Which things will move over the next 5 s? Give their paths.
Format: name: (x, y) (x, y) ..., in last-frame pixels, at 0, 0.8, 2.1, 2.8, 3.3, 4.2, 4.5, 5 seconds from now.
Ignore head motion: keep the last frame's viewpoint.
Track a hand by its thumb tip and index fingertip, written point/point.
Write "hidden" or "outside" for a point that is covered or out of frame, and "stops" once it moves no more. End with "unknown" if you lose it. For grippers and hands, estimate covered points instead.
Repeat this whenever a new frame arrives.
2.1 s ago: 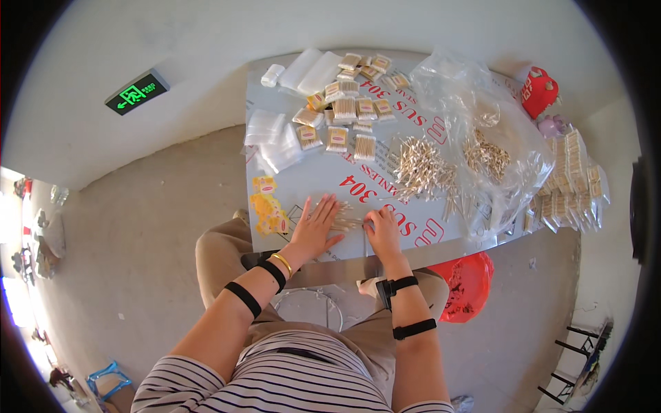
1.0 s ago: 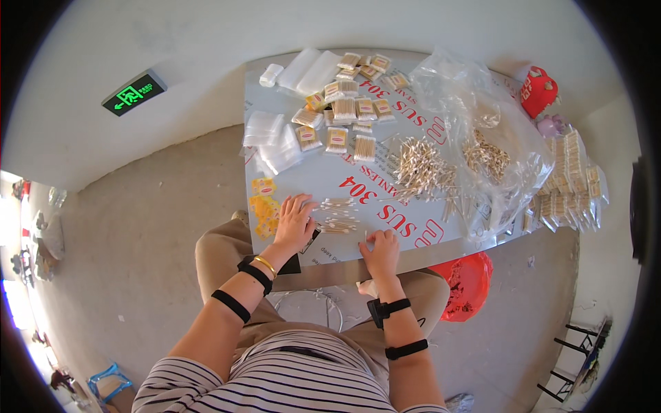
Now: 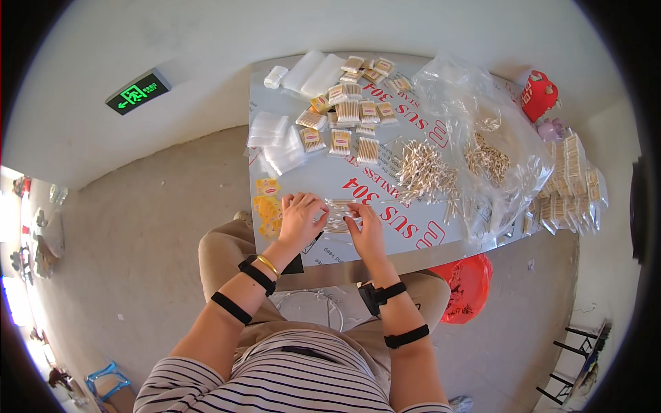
left hand: (324, 215)/(323, 212) (323, 211)/(328, 199) (347, 240)/(341, 209) (350, 237)/(339, 202) (328, 238)/(310, 207) (311, 224)/(312, 218) stops
right hand: (347, 218)/(351, 206) (456, 251)/(461, 247) (361, 206)/(358, 202) (369, 232)/(380, 211) unknown

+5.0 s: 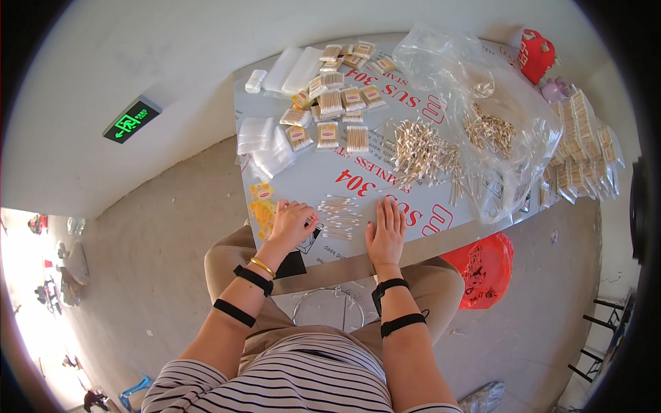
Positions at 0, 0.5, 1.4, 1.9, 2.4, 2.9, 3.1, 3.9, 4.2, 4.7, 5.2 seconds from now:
left hand: (314, 221)/(313, 221) (319, 222)/(317, 221) (348, 232)/(344, 201) unknown

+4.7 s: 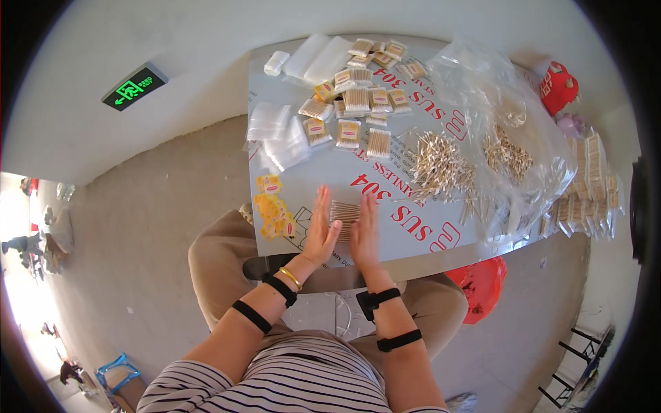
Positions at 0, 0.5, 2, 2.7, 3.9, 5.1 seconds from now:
bunch of cotton swabs: (345, 219) (348, 220) (346, 233) stops
small bunch of cotton swabs: hidden hidden (350, 191) (367, 192) (357, 192) (358, 194)
left hand: (345, 225)/(331, 190) (368, 239)/(356, 200) (366, 254)/(354, 216) unknown
right hand: (353, 225)/(364, 198) (395, 242)/(407, 220) (362, 201)/(364, 183) (384, 198)/(383, 188) (463, 247)/(466, 239) (389, 205)/(387, 198)

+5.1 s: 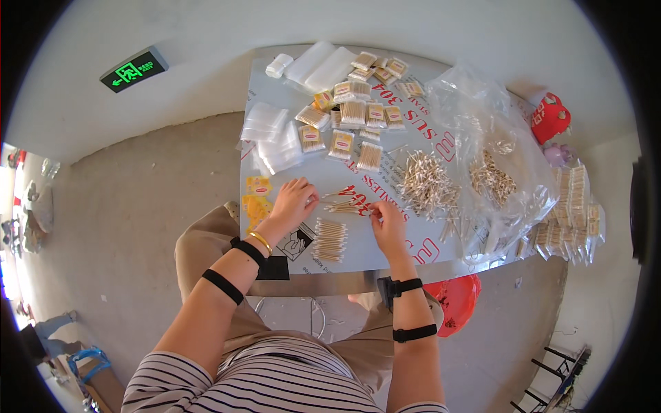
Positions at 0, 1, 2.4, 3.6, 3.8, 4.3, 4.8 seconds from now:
left hand: (315, 203)/(314, 199) (330, 209)/(329, 207) (342, 263)/(338, 260) (334, 239)/(338, 210) (338, 236)/(341, 207) (342, 230)/(343, 200) (339, 232)/(341, 200)
right hand: (373, 217)/(371, 210) (363, 218)/(363, 215) (367, 275)/(367, 271) (369, 217)/(371, 210) (366, 219)/(368, 215) (369, 209)/(373, 206) (367, 193)/(369, 191)

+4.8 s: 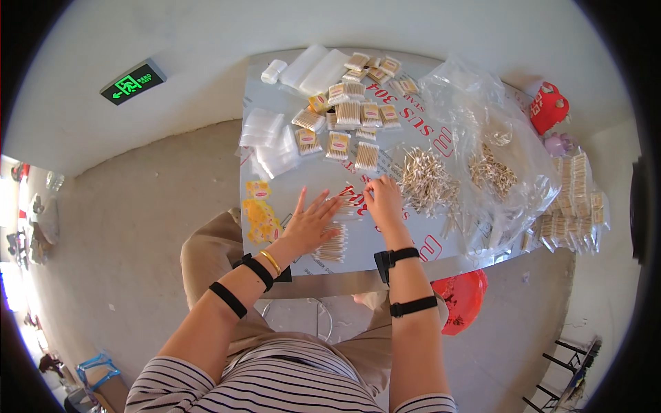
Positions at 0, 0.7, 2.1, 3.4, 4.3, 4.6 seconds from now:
right hand: (366, 193)/(368, 191) (348, 192)/(343, 190) (351, 197)/(351, 195) (398, 158)/(398, 157) (394, 199)/(395, 190) (409, 185)/(406, 176)

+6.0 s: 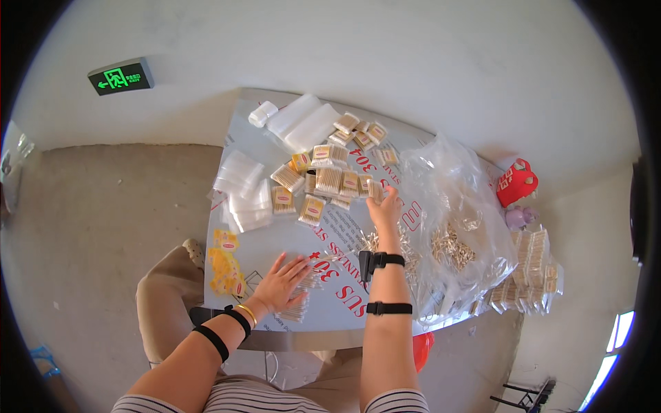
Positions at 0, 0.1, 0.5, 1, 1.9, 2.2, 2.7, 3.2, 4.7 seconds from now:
right hand: (368, 200)/(388, 189) (370, 196)/(390, 183) (356, 244)/(358, 232) (340, 258)/(342, 255) (331, 255)/(333, 251) (336, 250)/(340, 245) (343, 251)/(345, 245) (359, 255)/(361, 254) (329, 258)/(330, 255)

